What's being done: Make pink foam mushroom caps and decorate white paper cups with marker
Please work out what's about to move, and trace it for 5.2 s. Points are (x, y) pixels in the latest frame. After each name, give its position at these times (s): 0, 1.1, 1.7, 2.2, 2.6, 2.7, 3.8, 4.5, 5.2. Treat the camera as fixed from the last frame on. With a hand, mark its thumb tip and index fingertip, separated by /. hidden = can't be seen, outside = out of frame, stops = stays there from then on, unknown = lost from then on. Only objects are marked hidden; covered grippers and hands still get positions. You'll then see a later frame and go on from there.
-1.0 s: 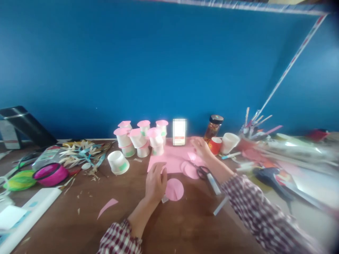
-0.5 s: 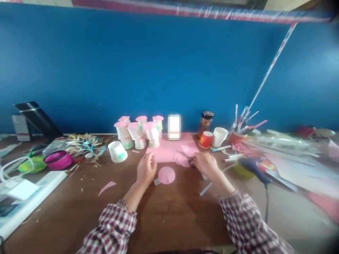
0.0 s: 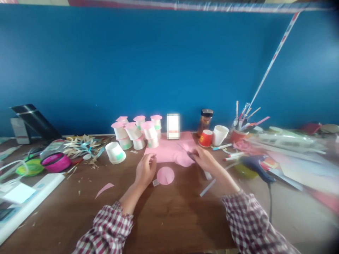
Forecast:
pink foam circle: (166, 176) (166, 176) (163, 174) (161, 172) (162, 171) (162, 171) (166, 159) stops
black-handled scissors: (189, 153) (200, 156) (202, 157) (201, 158) stops
left hand: (155, 159)/(156, 155) (160, 167)/(162, 168) (161, 170)/(160, 167) (157, 168)/(158, 163) (160, 165)/(159, 164) (161, 167)/(158, 165) (164, 164)/(161, 169) (169, 165)/(168, 164) (167, 163)/(160, 154)
right hand: (193, 155)/(192, 155) (202, 152)/(201, 150) (202, 150)/(202, 147) (196, 149)/(194, 146) (166, 173)/(168, 170) (167, 172)/(169, 170) (171, 161)/(173, 156) (171, 161)/(173, 162) (169, 163)/(171, 161)

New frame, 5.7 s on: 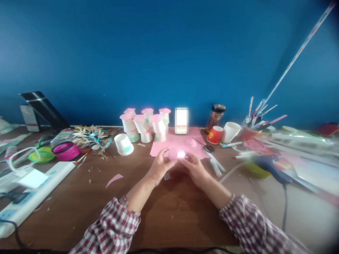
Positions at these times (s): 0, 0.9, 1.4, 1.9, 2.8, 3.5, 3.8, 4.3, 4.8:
pink foam circle: (177, 155) (176, 157) (180, 167) (180, 172) stops
white and blue glue stick: (216, 167) (216, 167) (216, 167) (216, 167) (192, 163) (184, 160) (184, 161) (188, 162) (188, 163)
left hand: (177, 160)/(169, 147) (175, 158)/(170, 150) (175, 161)/(174, 161) (175, 174)/(176, 176) (179, 168)/(179, 152) (181, 167)/(184, 163) (183, 169)/(182, 169) (186, 170)/(181, 179) (186, 170)/(182, 180)
right hand: (181, 158)/(181, 156) (181, 157)/(183, 156) (186, 166)/(186, 161) (189, 170)/(189, 167) (193, 164)/(190, 166) (185, 161)/(184, 162) (183, 162)/(184, 164) (188, 159)/(187, 165) (189, 157)/(189, 168)

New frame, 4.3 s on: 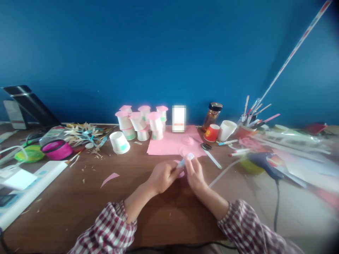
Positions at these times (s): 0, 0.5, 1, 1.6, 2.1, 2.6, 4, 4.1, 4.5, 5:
pink foam circle: (180, 171) (180, 171) (180, 171) (176, 170) (173, 169) (172, 169) stops
white and blue glue stick: (185, 160) (185, 161) (188, 158) (183, 161) (180, 164) (178, 165) (180, 163) (179, 164) (177, 166) (178, 168)
left hand: (184, 167)/(179, 177) (184, 168)/(179, 177) (163, 154)/(168, 156) (171, 170)/(172, 170) stops
right hand: (186, 157)/(185, 163) (186, 155)/(187, 165) (192, 149)/(191, 159) (183, 160)/(183, 166) (179, 166)/(179, 166) (178, 168)/(179, 168) (180, 164)/(182, 169) (179, 166)/(181, 169) (177, 169)/(179, 171) (177, 170)/(178, 172)

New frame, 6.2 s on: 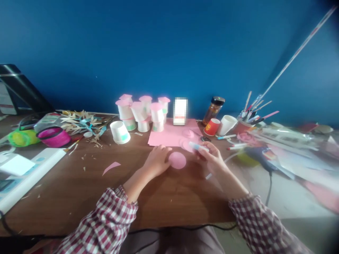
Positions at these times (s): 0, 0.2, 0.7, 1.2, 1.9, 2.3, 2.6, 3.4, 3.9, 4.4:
pink foam circle: (177, 160) (177, 160) (177, 160) (176, 155) (178, 158) (177, 159) (177, 162) (178, 148) stops
white and blue glue stick: (197, 147) (215, 142) (215, 141) (226, 143) stops
left hand: (171, 160)/(172, 153) (170, 160)/(171, 155) (167, 156)/(172, 150) (169, 154)/(173, 154) (170, 155)/(173, 149) (170, 155)/(172, 155) (171, 156)/(174, 158) (174, 150)/(171, 150) stops
right hand: (200, 147)/(199, 147) (212, 143)/(213, 139) (217, 144)/(218, 145) (185, 150)/(183, 152) (181, 152)/(179, 151) (182, 155)/(180, 152) (181, 157)/(180, 157) (180, 150)/(184, 156) (180, 148)/(181, 152) (180, 147)/(181, 151)

